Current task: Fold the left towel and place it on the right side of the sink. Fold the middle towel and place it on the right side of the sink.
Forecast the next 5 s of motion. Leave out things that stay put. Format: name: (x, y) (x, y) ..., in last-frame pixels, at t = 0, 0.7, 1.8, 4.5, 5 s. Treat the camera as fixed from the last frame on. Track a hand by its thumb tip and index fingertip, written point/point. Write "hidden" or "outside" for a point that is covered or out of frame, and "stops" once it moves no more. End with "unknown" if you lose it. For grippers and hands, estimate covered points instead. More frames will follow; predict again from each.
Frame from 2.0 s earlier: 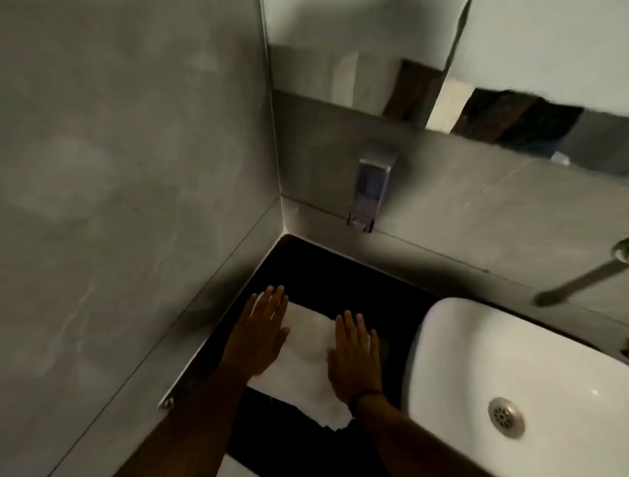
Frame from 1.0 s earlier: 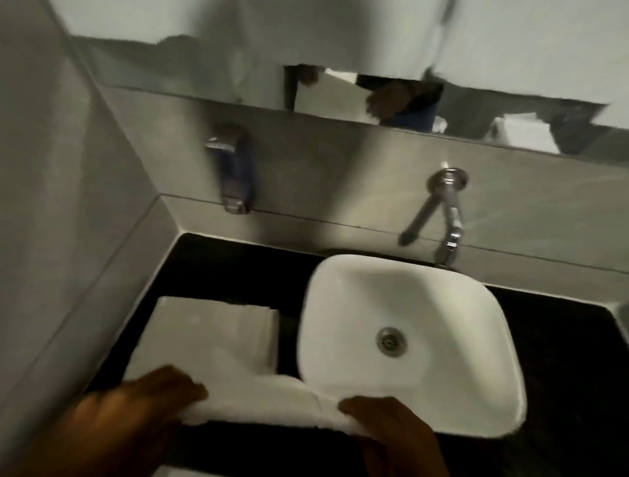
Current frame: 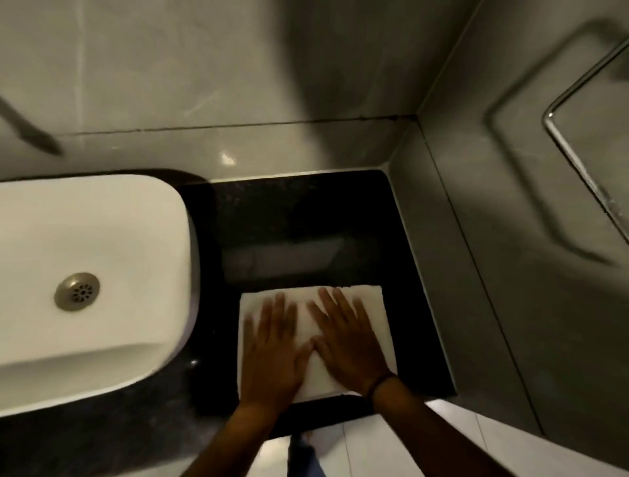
white hand towel: (314, 341) (306, 311) (326, 289) hidden hidden
white hand towel: outside outside outside outside (0, 306)
left hand: (310, 349)/(290, 307) (284, 406)/(289, 366) (306, 319)/(294, 302) outside outside
right hand: (316, 346)/(316, 308) (347, 403)/(351, 368) (349, 325)/(358, 315) outside outside

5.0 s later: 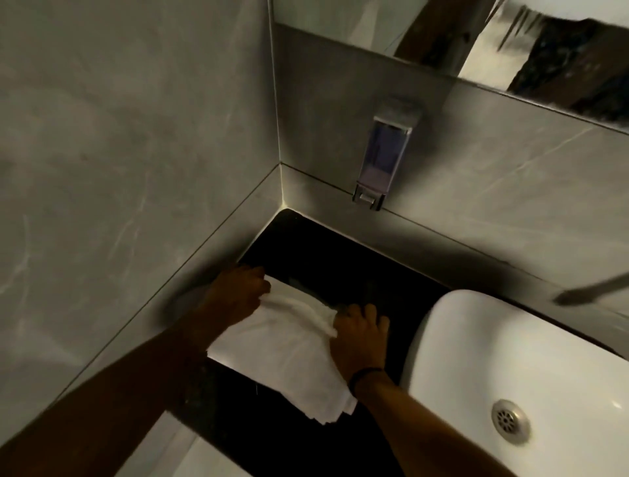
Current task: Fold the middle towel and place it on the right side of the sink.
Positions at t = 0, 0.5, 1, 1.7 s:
white hand towel: (285, 346) outside outside outside

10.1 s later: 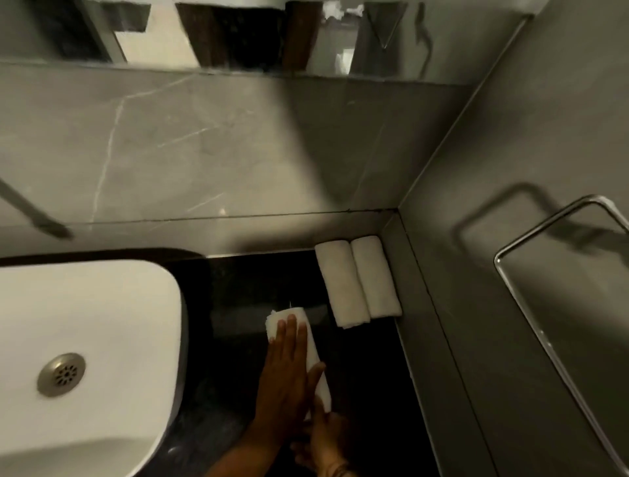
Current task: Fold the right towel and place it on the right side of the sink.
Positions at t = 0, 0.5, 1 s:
white hand towel: (302, 359) (316, 281) (316, 283)
left hand: (322, 360)/(300, 325) (326, 275)/(310, 247) (328, 280)/(314, 249)
right hand: (315, 393)/(300, 421) (329, 308)/(308, 322) (339, 309)/(353, 301)

